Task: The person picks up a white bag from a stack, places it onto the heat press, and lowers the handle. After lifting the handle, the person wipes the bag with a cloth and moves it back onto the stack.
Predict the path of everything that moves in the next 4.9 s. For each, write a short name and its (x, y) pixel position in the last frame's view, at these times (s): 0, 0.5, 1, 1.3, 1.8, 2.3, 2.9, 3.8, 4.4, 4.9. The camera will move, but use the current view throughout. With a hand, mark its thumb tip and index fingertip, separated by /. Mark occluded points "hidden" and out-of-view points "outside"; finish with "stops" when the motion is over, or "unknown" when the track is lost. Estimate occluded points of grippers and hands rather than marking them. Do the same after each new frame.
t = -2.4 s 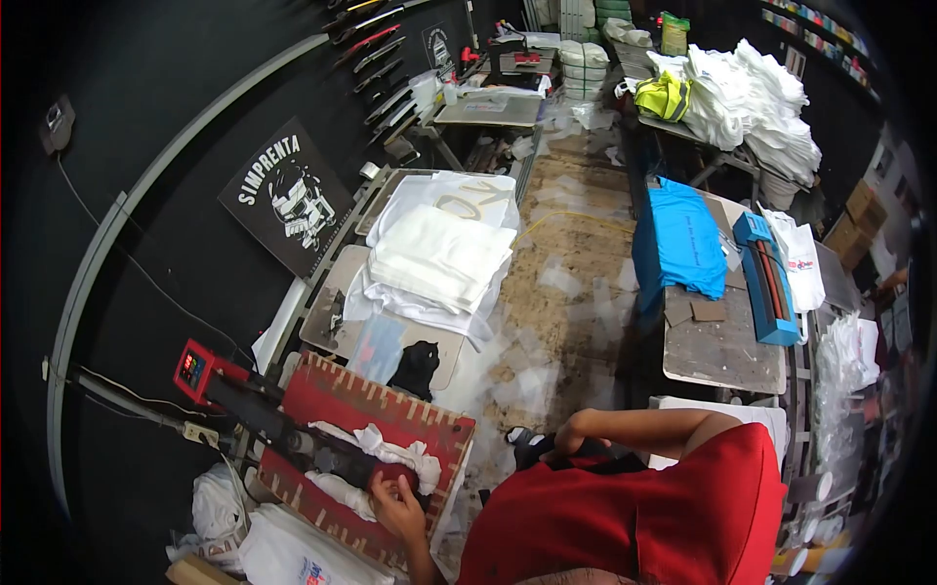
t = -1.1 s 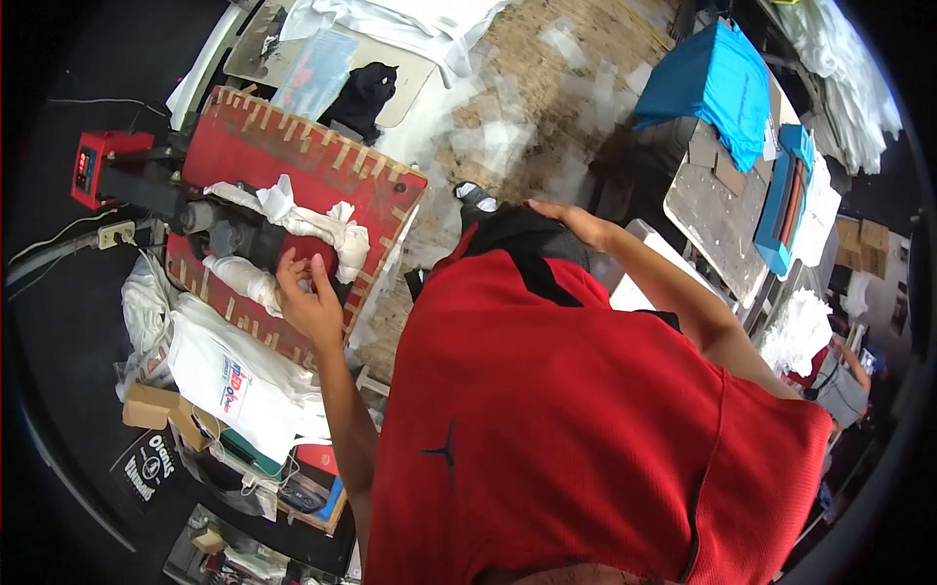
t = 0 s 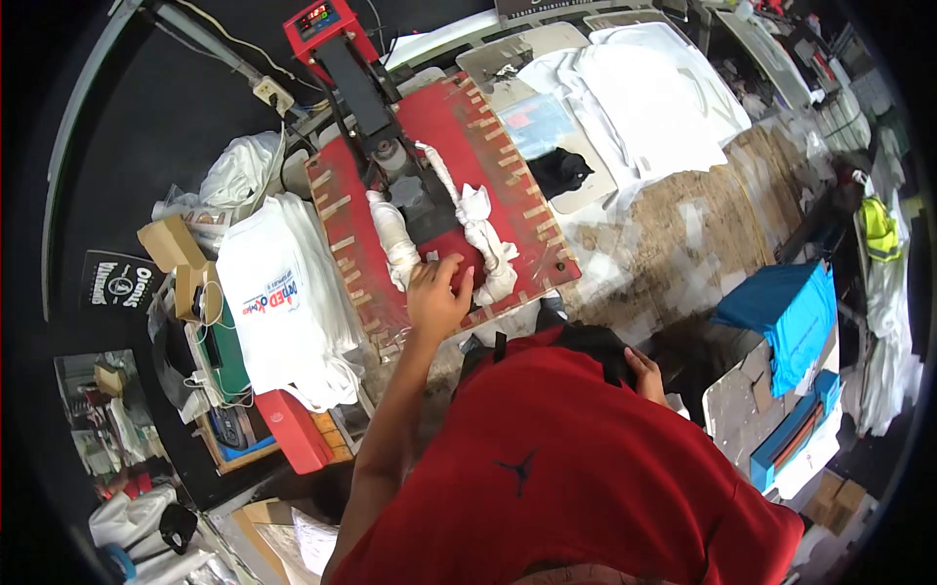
left hand: (470, 267)/(461, 256) (461, 262)/(447, 245) (398, 181)/(361, 189) (403, 181)/(385, 193) (405, 180)/(384, 195) (400, 179)/(385, 192) (397, 183)/(391, 196) (396, 182)/(384, 199) (377, 175)/(381, 198) (399, 186)/(401, 156)
right hand: (628, 347)/(619, 343) (575, 332)/(577, 314) (444, 323)/(457, 291) (452, 332)/(461, 293) (452, 326)/(471, 295) (448, 325)/(466, 296) (448, 330)/(468, 293) (449, 328)/(465, 294) (436, 354)/(456, 306) (588, 103)/(575, 110)

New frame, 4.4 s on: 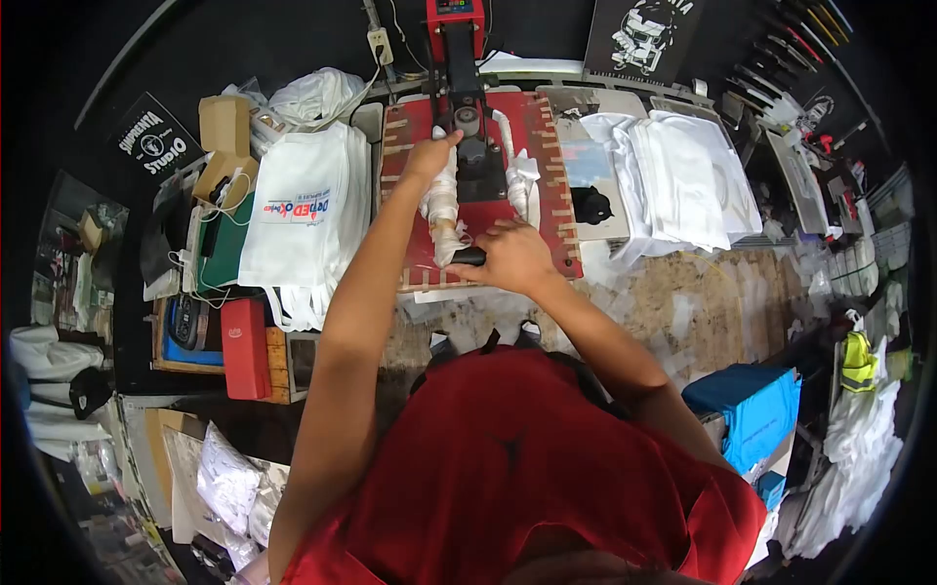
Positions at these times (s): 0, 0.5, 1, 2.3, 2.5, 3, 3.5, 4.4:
red heat press lid with handle: (477, 187) (492, 184) (498, 169) (466, 107) stops
black cloth: (590, 205) (590, 205) (592, 202) (439, 232) (412, 238) (462, 218) (510, 200) (504, 182)
left hand: (460, 127)/(449, 150) (473, 142)/(486, 121) (481, 125)/(477, 106) (471, 295)/(460, 256) (472, 297)/(459, 259) (469, 292)/(457, 255) (469, 287)/(456, 255) (458, 291)/(446, 258)
right hand: (455, 267)/(484, 242) (634, 131)/(624, 133) (564, 210)/(567, 189) (472, 200)/(473, 181) (415, 219)/(410, 199) (499, 187)/(503, 165) (509, 180)/(508, 169) (497, 179)/(497, 167)

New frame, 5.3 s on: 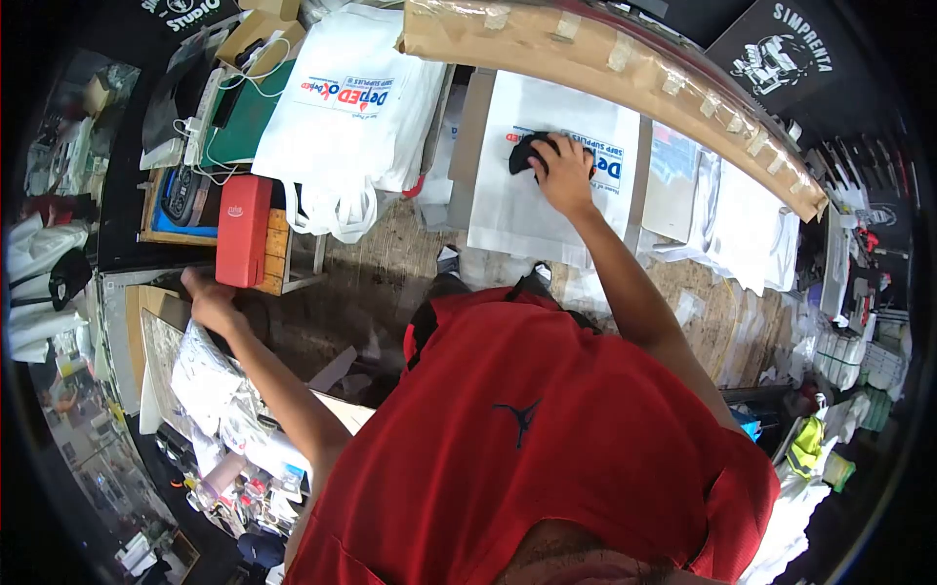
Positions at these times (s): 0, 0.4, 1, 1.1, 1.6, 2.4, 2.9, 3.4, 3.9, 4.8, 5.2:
black cloth: (533, 152) (539, 138) (594, 142) (525, 142) (523, 143) (582, 159) (639, 313) (679, 244) (668, 206) stops
white tote bag with printed logo: (553, 164) (553, 164) (553, 164) (553, 164) (553, 164) (553, 164) (553, 164) (575, 168) (565, 164) (335, 97) (334, 104)
clear transfer film: (564, 152) (564, 152) (564, 152) (564, 152) (564, 152) (576, 160) (648, 258) hidden hidden hidden hidden
left hand: (189, 273)/(216, 280) (419, 304)/(416, 302) (385, 245)/(390, 250) (440, 220)/(444, 219) (493, 171)/(496, 154) (482, 195)/(479, 177) (466, 239)/(469, 243) (520, 247)/(513, 252) (500, 212)/(500, 222) (275, 159)/(266, 169) (274, 161)/(249, 171)
right hand: (530, 160)/(531, 145) (540, 137)/(542, 123) (584, 137)/(588, 123) (522, 145)/(519, 132) (519, 146)/(515, 135) (576, 147)/(583, 137) (654, 298)/(644, 296) (689, 222)/(692, 225) (611, 253)/(614, 258) (362, 137)/(377, 125) (361, 139)/(384, 127)

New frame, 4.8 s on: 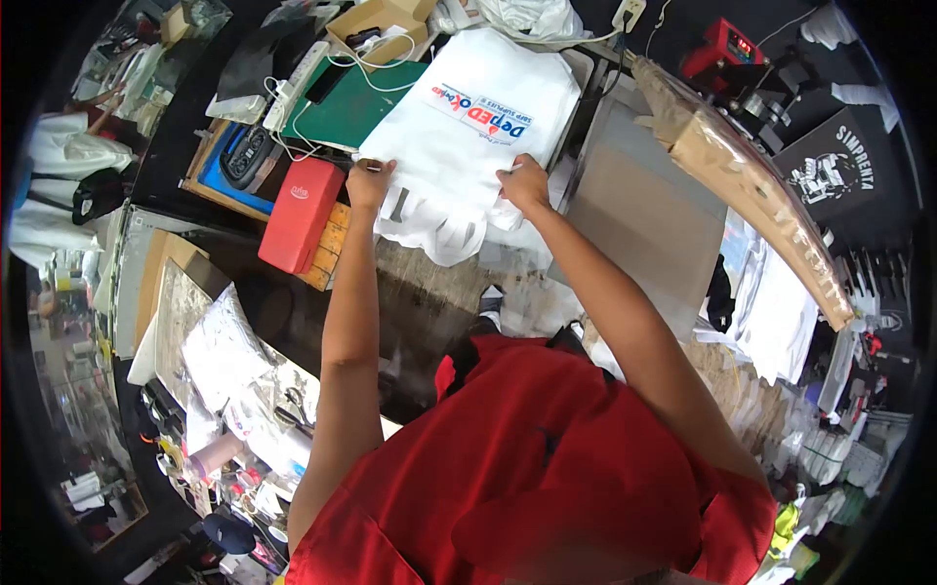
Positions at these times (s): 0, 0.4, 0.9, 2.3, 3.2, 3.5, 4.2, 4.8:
left hand: (393, 158)/(377, 164) (390, 159)/(356, 160) (386, 146)/(379, 145) (405, 212)/(385, 194) (440, 204)/(428, 208) (441, 216)/(425, 213) (392, 131)/(403, 148) (415, 172)/(415, 171)
right hand: (496, 169)/(510, 162) (493, 170)/(513, 165) (501, 126)/(506, 126) (490, 179)/(498, 184) (534, 150)/(545, 145) (536, 151)/(546, 146) (515, 135)/(522, 143) (509, 160)/(521, 159)

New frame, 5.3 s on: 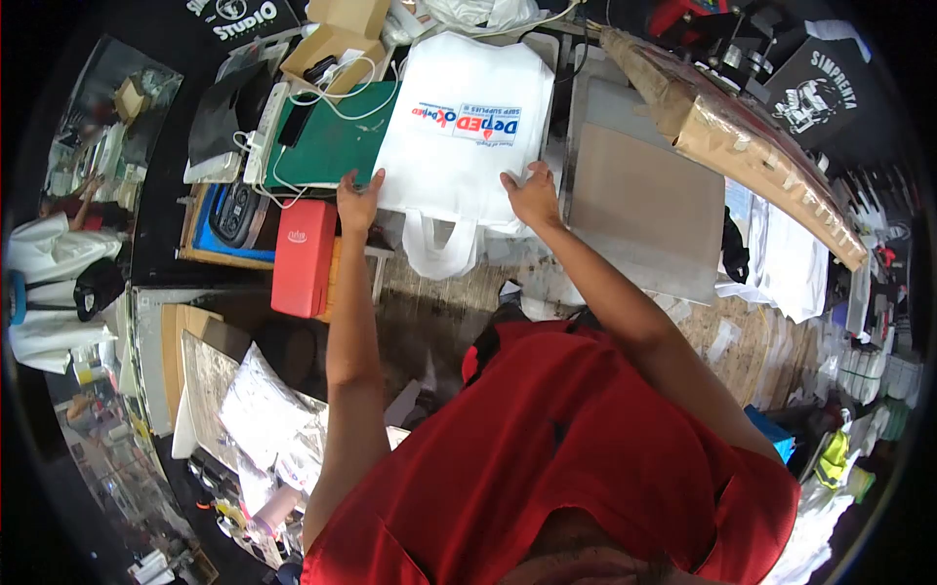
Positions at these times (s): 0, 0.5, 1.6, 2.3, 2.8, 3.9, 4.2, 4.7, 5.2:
plain white tote bag: (785, 256) (785, 256) (809, 268) (794, 266) (809, 325) (675, 236) (670, 231) (745, 288) (673, 238)
left hand: (381, 169)/(353, 168) (428, 103)/(409, 109) unknown
right hand: (503, 175)/(534, 164) (502, 100)/(538, 119) (785, 294)/(783, 296) (788, 288)/(783, 295) (811, 372)/(804, 375) (684, 288)/(700, 272) (695, 278)/(712, 265) (722, 267)/(675, 238) (704, 245)/(699, 242)

